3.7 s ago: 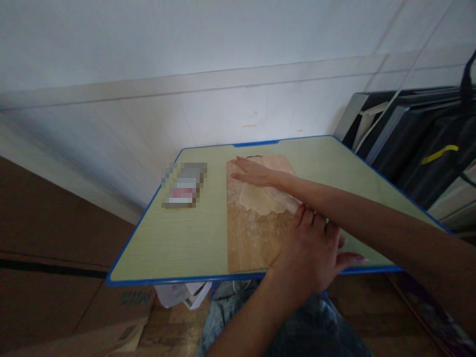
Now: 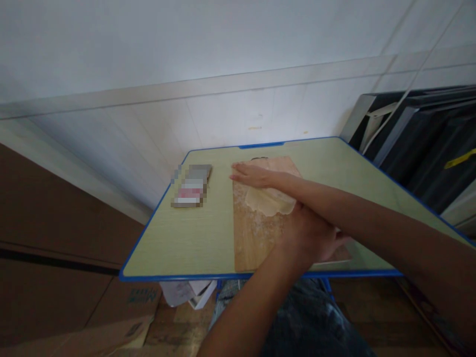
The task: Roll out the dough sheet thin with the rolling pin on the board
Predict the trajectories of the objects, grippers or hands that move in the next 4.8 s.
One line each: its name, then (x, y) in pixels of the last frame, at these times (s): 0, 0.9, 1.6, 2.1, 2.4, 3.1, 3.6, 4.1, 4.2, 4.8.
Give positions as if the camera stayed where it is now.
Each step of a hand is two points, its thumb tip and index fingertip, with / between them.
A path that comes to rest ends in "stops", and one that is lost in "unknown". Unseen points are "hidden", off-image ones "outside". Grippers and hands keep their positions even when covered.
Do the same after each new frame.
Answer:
wooden rolling pin: (281, 196) (278, 198) (273, 205) (280, 195) (277, 198) (277, 196) (277, 198) (279, 195) stops
left hand: (355, 230)/(345, 201) (356, 238)/(344, 208) (364, 255)/(341, 221) (349, 223)/(345, 196) (351, 236)/(345, 209) (342, 223)/(337, 196) (349, 235)/(335, 198) (263, 171)/(258, 175) (265, 168)/(259, 172) (279, 168)/(273, 165)
right hand: (227, 178)/(230, 167) (223, 183)/(225, 171) (215, 201)/(214, 178) (222, 179)/(229, 169) (217, 187)/(221, 173) (217, 189)/(219, 175) (220, 190)/(215, 171) (295, 204)/(288, 188) (295, 203)/(290, 189) (290, 212)/(287, 190)

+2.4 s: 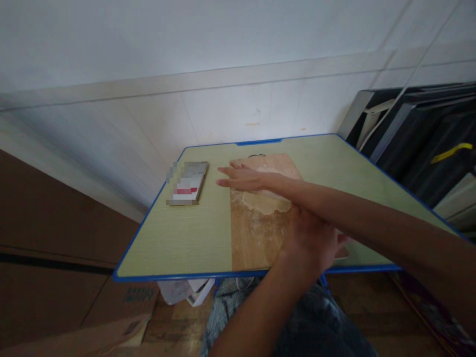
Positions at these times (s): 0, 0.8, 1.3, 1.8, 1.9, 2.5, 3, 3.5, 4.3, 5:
left hand: (348, 232)/(342, 206) (339, 219)/(334, 193) (346, 231)/(333, 195) (260, 168)/(255, 172) (263, 165)/(257, 169) (277, 165)/(270, 162) (271, 169)/(265, 167) (279, 162)/(266, 159) (276, 161)/(265, 157) (270, 171)/(260, 167)
right hand: (213, 184)/(217, 170) (213, 186)/(215, 173) (217, 187)/(212, 168) (293, 201)/(286, 185) (293, 201)/(287, 186) (288, 210)/(285, 188) (281, 215)/(281, 191) (287, 208)/(285, 187) stops

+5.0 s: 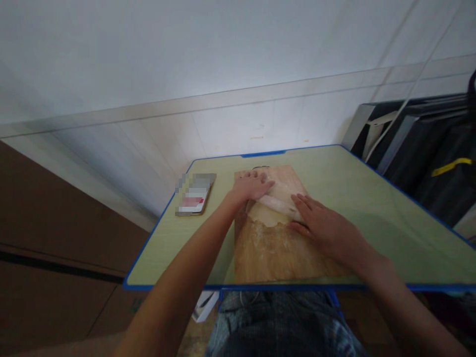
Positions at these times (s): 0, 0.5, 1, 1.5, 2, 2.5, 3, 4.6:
right hand: (288, 222)/(289, 200) (288, 222)/(289, 200) (287, 218)/(290, 197) (288, 218)/(289, 199) (290, 211)/(292, 198) (287, 217)/(289, 202) (287, 216)/(289, 200) (282, 218)/(285, 200)

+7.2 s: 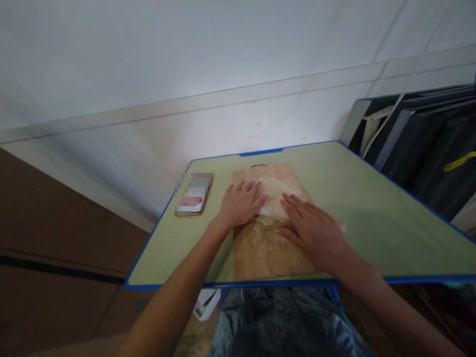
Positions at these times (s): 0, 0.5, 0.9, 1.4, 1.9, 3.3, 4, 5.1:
wooden rolling pin: (277, 212) (273, 200) (278, 216) (274, 203) (277, 212) (273, 203) (271, 198) (270, 195)
left hand: (267, 196)/(260, 183) (266, 178)/(260, 174) (265, 203)/(262, 189) (265, 185)/(263, 177) (261, 200)/(263, 188) (261, 191)/(264, 184) (259, 171)/(256, 177) (257, 170)/(251, 180)
right hand: (274, 229)/(280, 203) (277, 199)/(280, 188) (279, 229)/(281, 205) (278, 196)/(281, 185) (280, 221)/(282, 197) (278, 196)/(278, 187) (274, 178)/(272, 171) (274, 174)/(272, 175)

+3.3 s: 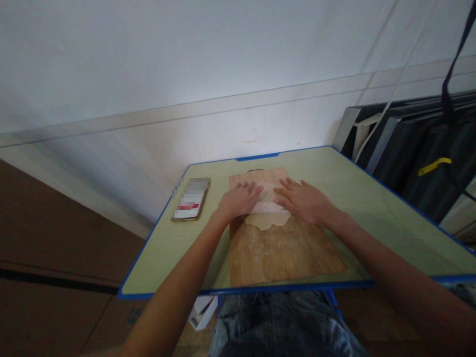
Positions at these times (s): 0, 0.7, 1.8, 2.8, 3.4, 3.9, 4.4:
wooden rolling pin: (269, 207) (268, 202) (267, 199) (270, 210) (270, 200) (276, 219) (271, 199)
left hand: (258, 196)/(261, 188) (255, 176)/(253, 182) (253, 175)/(248, 185) (267, 212)/(267, 198) (265, 186)/(259, 183) (270, 226)/(266, 204) (266, 179)/(261, 187)
right hand: (274, 200)/(274, 192) (271, 183)/(268, 176) (270, 178)/(269, 179) (272, 208)/(272, 195) (268, 188)/(269, 180) (271, 224)/(275, 205) (270, 189)/(270, 183)

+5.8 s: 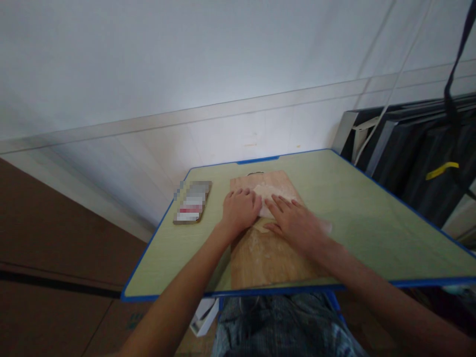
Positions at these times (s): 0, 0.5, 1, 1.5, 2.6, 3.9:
wooden rolling pin: (274, 213) (271, 203) (273, 211) (270, 205) (270, 208) (268, 201)
left hand: (259, 197)/(254, 200) (263, 183)/(258, 185) (258, 195)/(256, 195) (260, 191)/(258, 194) (260, 196)/(257, 192) (251, 184)/(249, 184)
right hand: (264, 224)/(265, 202) (266, 202)/(267, 193) (264, 220)/(264, 199) (265, 202)/(266, 193) (264, 211)/(262, 198) (266, 185)/(267, 183)

